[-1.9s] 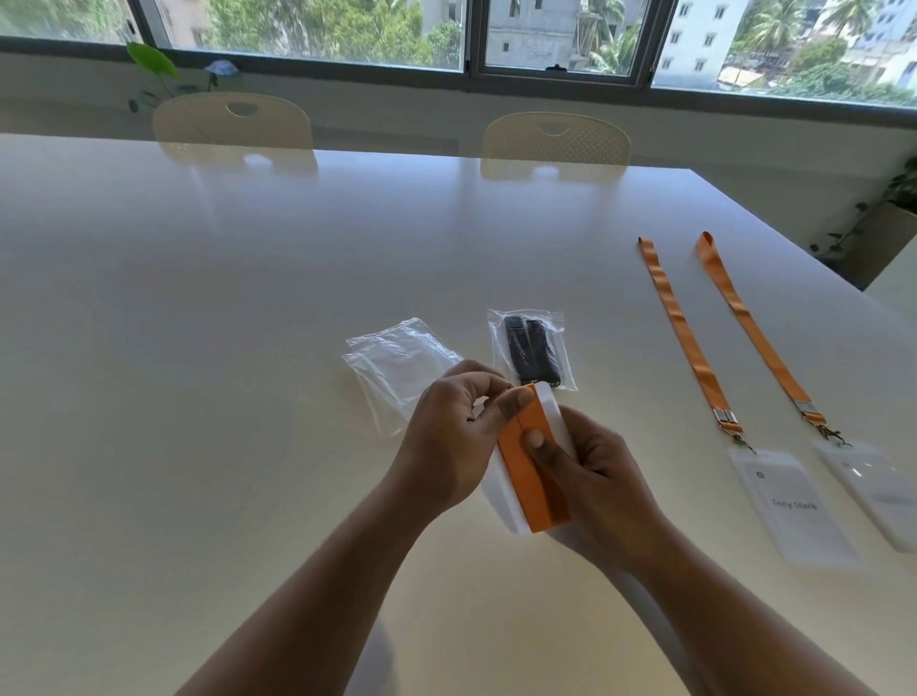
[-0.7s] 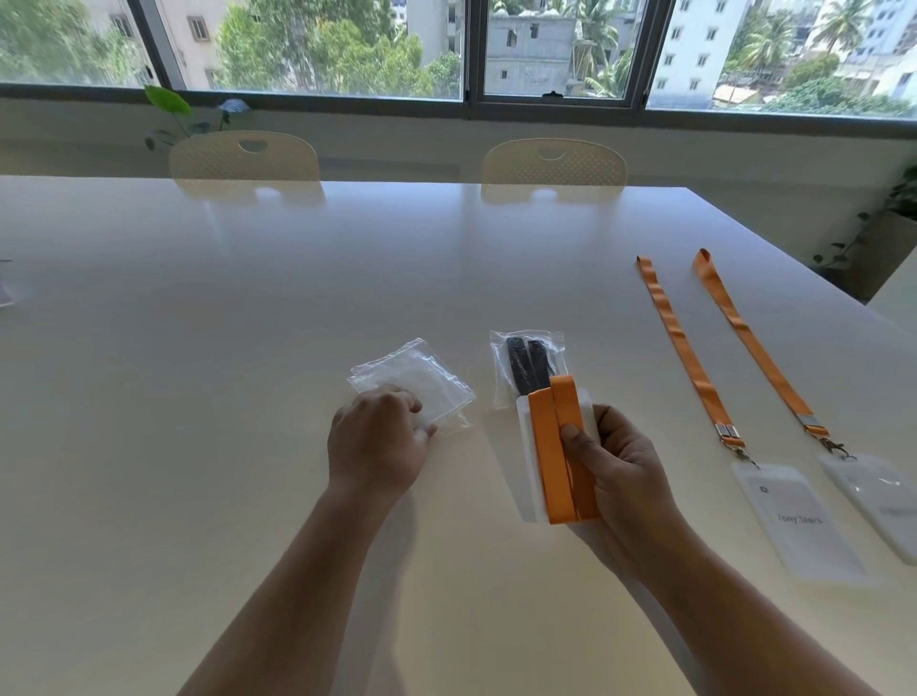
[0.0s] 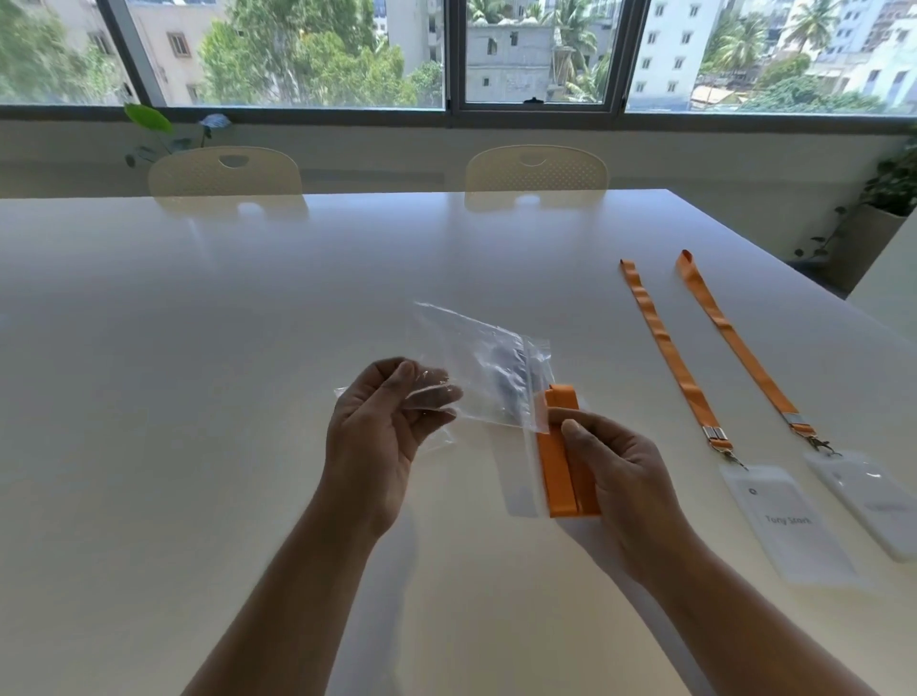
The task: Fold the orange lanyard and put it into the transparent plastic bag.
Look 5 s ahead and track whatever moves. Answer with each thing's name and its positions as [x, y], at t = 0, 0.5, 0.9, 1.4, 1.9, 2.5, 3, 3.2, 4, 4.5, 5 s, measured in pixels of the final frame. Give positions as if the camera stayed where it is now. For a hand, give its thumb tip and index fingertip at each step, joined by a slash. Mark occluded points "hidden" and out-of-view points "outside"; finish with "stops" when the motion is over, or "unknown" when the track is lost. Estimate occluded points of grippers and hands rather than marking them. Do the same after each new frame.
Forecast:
orange lanyard with badge holder: [565, 453] [573, 451] [566, 456] [559, 457] [553, 464] [562, 463] [558, 467] [561, 463] [569, 441] [601, 324] [541, 332]
transparent plastic zip bag: [477, 367] [517, 398] [526, 395] [514, 397] [517, 413] [525, 420] [521, 429] [528, 424] [472, 443] [494, 496] [515, 504]
left hand: [412, 365]/[423, 368] [422, 387]/[426, 387] [554, 449]/[538, 437] [545, 443]/[538, 440] [490, 423]/[479, 451] [515, 434]/[502, 453] [490, 420]/[500, 424] [506, 448]/[518, 423] [508, 407]/[477, 380] [536, 457]/[512, 419] [539, 461]/[528, 420]
right hand: [568, 425]/[549, 417] [574, 426]/[563, 430] [566, 440]/[559, 451] [561, 438]/[546, 443] [535, 455]/[548, 468] [553, 434]/[549, 448] [553, 432]/[547, 441] [564, 430]/[553, 432] [580, 430]/[598, 359] [614, 308]/[652, 225] [567, 290]/[576, 251]

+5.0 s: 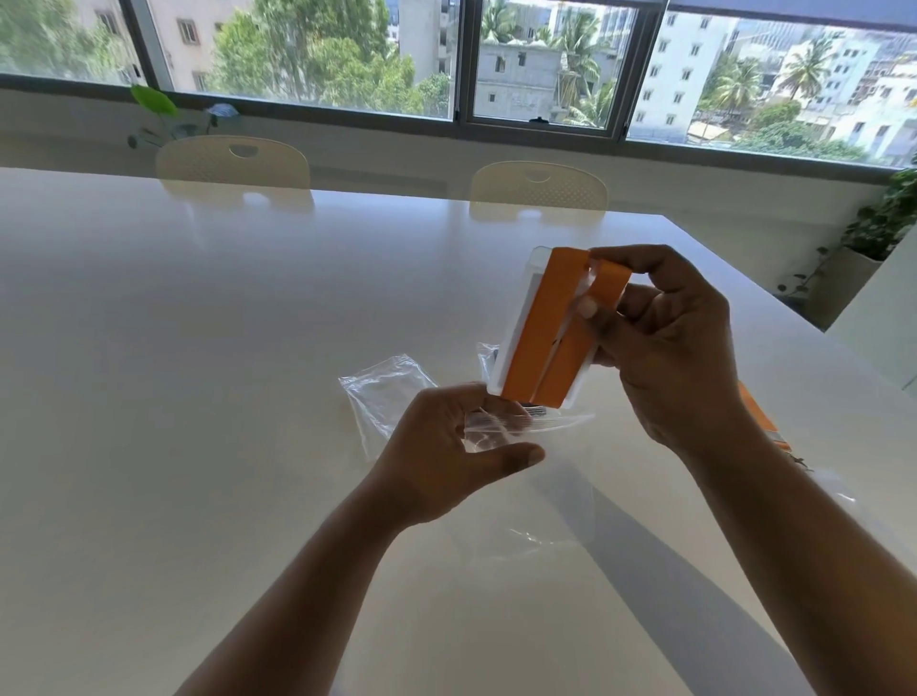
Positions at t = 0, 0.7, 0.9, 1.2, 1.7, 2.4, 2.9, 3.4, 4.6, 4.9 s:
orange lanyard with badge holder: [556, 329] [561, 345] [553, 349] [551, 354] [519, 398] [492, 445] [511, 455] [538, 470] stops
transparent plastic zip bag: [527, 481] [533, 486] [535, 482] [527, 465] [506, 442] [492, 445] [511, 452] [537, 470] stops
left hand: [545, 450]/[537, 411] [547, 448]/[532, 411] [547, 445]/[532, 395] [537, 430]/[513, 373] [507, 392]/[499, 380] [489, 379]/[489, 381] [505, 396]/[504, 395] [495, 396]/[508, 416] [529, 414]/[532, 422] [504, 401]/[530, 417]
right hand: [582, 293]/[594, 257] [588, 295]/[596, 259] [584, 303]/[592, 284] [582, 301]/[595, 288] [541, 352]/[543, 337] [508, 386]/[503, 386] [549, 398]/[545, 415] [583, 395]/[579, 435] [551, 419]/[551, 430] [566, 402]/[555, 423]

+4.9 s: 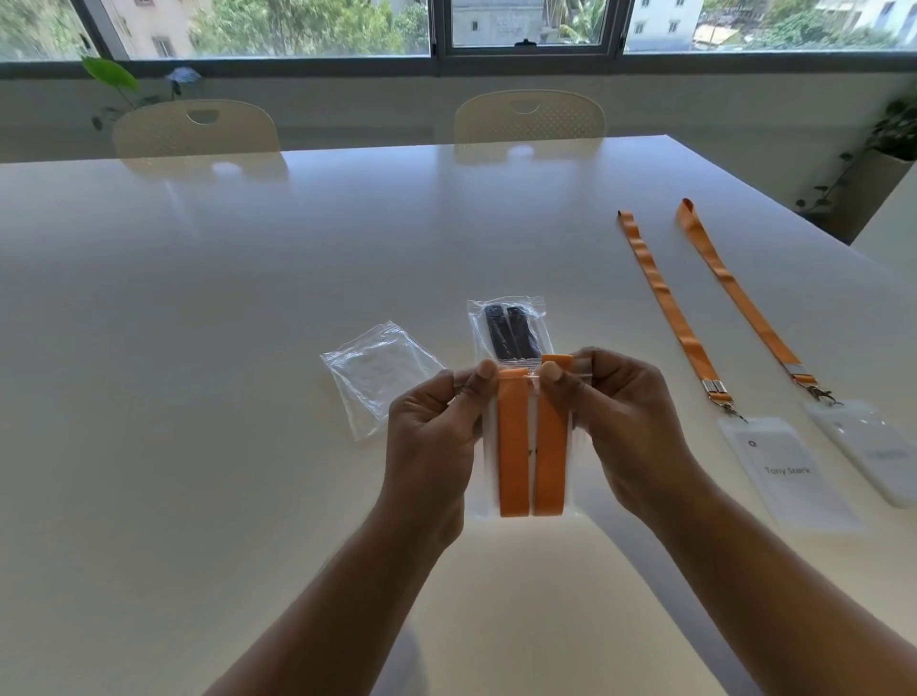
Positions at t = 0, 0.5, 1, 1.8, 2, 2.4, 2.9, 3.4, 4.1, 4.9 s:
orange lanyard with badge holder: [532, 441] [526, 447] [528, 443] [495, 421] [494, 422] [525, 422] [591, 339] [600, 345] [597, 347] [592, 332]
transparent plastic zip bag: [530, 441] [526, 447] [526, 443] [492, 422] [491, 424] [521, 423] [586, 343] [595, 345] [593, 347] [587, 332]
left hand: [486, 367]/[517, 382] [471, 367]/[498, 381] [465, 362]/[495, 372] [419, 349]/[449, 354] [423, 352]/[451, 357] [447, 354]/[476, 363] [525, 426]/[497, 371] [530, 437]/[499, 382] [479, 399]/[433, 350] [478, 407]/[435, 362]
right hand: [556, 362]/[547, 385] [571, 357]/[560, 387] [582, 354]/[564, 387] [514, 454]/[534, 357] [512, 471]/[510, 397] [542, 462]/[538, 401] [614, 352]/[613, 314] [612, 357]/[603, 336] [564, 385]/[586, 358] [561, 386]/[577, 334]

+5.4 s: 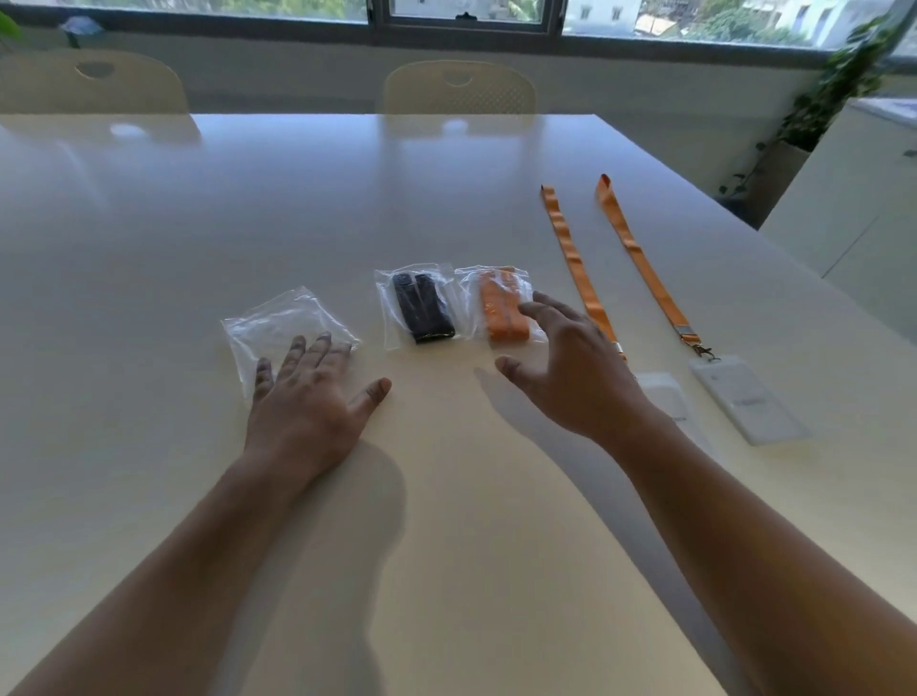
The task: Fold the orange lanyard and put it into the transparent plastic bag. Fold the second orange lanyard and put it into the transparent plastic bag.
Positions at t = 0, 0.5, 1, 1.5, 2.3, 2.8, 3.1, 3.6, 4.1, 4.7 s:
orange lanyard with Tony Stark badge: [619, 349] [619, 349] [624, 359] [512, 280] [436, 350] [392, 317] [367, 306] [368, 314] [396, 341] [448, 391]
left hand: [382, 372]/[344, 332] [402, 378]/[374, 338] [408, 364]/[384, 325] [391, 327]/[413, 322] [395, 343]/[406, 326] [355, 319]/[360, 309] [333, 307]/[333, 305] [344, 318]/[342, 295] [375, 339]/[387, 323] [419, 377]/[442, 347]
right hand: [498, 358]/[522, 296] [611, 394]/[657, 339] [614, 389]/[658, 341] [467, 288]/[515, 212] [463, 325]/[446, 282] [397, 384]/[383, 387] [382, 395]/[374, 400] [379, 374]/[379, 386] [414, 337]/[391, 350] [501, 280]/[469, 256]

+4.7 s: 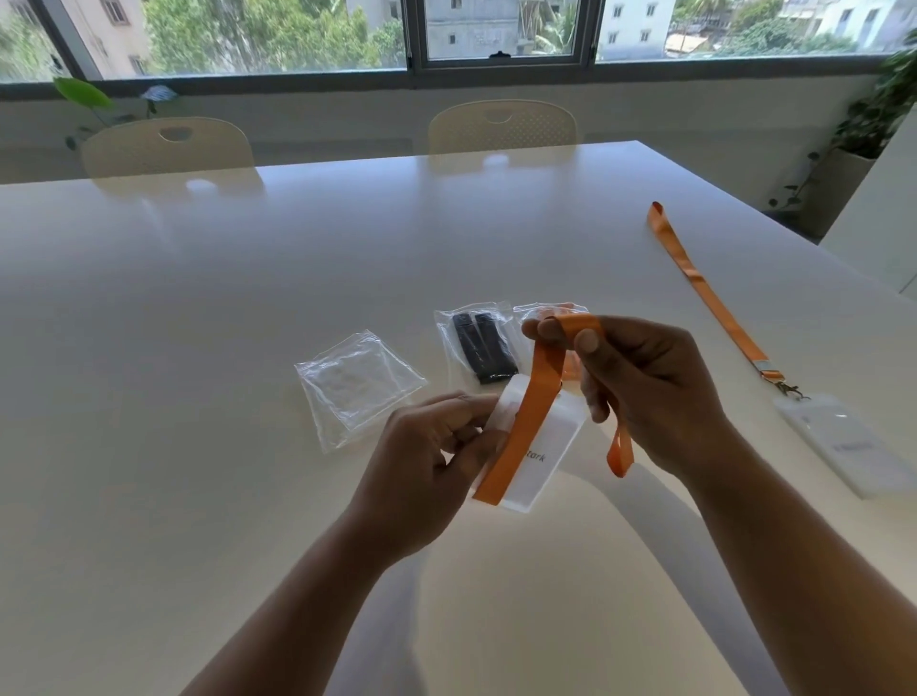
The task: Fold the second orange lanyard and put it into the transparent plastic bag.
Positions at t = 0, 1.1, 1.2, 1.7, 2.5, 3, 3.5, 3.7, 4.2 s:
orange lanyard with Tony Stark badge: [527, 442] [420, 354] [412, 355] [413, 359] [489, 407] [506, 400] [491, 442] [486, 449] [472, 438]
left hand: [498, 428]/[522, 398] [397, 356]/[397, 352] [390, 357]/[389, 353] [389, 363]/[391, 360] [472, 395]/[478, 365] [479, 393]/[483, 380] [480, 384]/[469, 362] [470, 380]/[470, 376] [438, 373]/[445, 391]
right hand: [585, 332]/[549, 308] [491, 435]/[495, 445] [493, 423]/[502, 440] [516, 395]/[522, 423] [550, 359]/[516, 359] [539, 372]/[536, 325] [498, 412]/[501, 389] [490, 420]/[494, 393] [461, 445]/[454, 434]

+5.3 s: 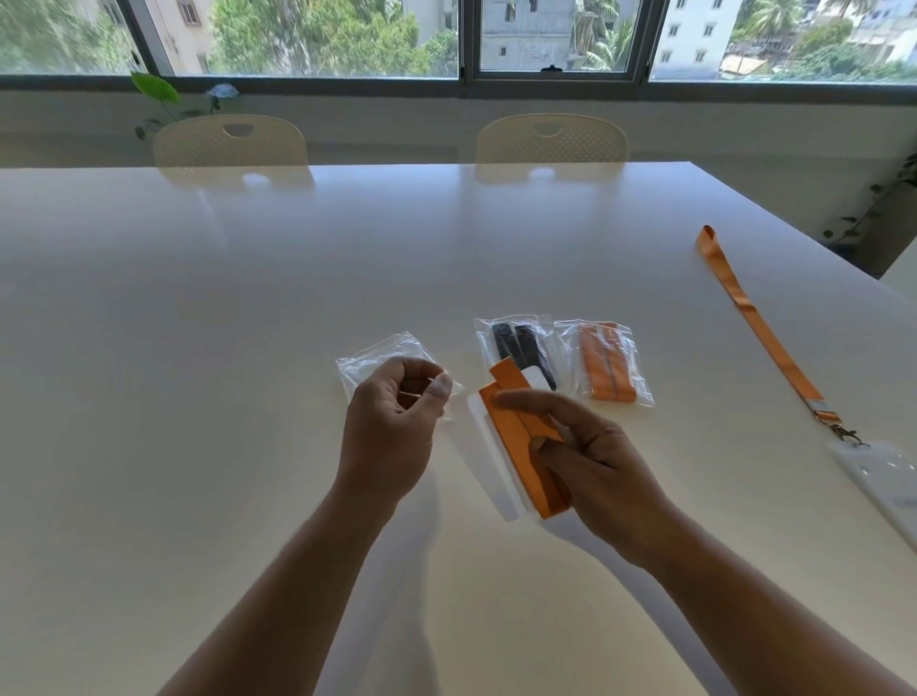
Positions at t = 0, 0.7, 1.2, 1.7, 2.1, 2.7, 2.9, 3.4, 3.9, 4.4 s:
orange lanyard with Tony Stark badge: [526, 441] [545, 426] [572, 412] [579, 408] [567, 413] [556, 412] [559, 414] [558, 424] [574, 425] [561, 431]
transparent plastic zip bag: [391, 364] [406, 377] [476, 330] [541, 365] [538, 380] [527, 382] [520, 363] [529, 413] [520, 397] [543, 392]
left hand: [442, 371]/[443, 372] [413, 400]/[410, 393] [382, 339]/[397, 339] [430, 366]/[437, 368] [532, 409]/[520, 410] [517, 411]/[531, 409] [523, 418]/[532, 406] [507, 423]/[511, 431] [489, 401]/[491, 407] [520, 426]/[542, 444]
right hand: [531, 446]/[501, 402] [556, 423]/[530, 387] [568, 396]/[552, 385] [580, 389]/[561, 393] [561, 411]/[559, 416] [523, 431]/[521, 415] [533, 424]/[531, 418] [538, 421]/[547, 441] [552, 416]/[559, 441] [541, 414]/[552, 447]

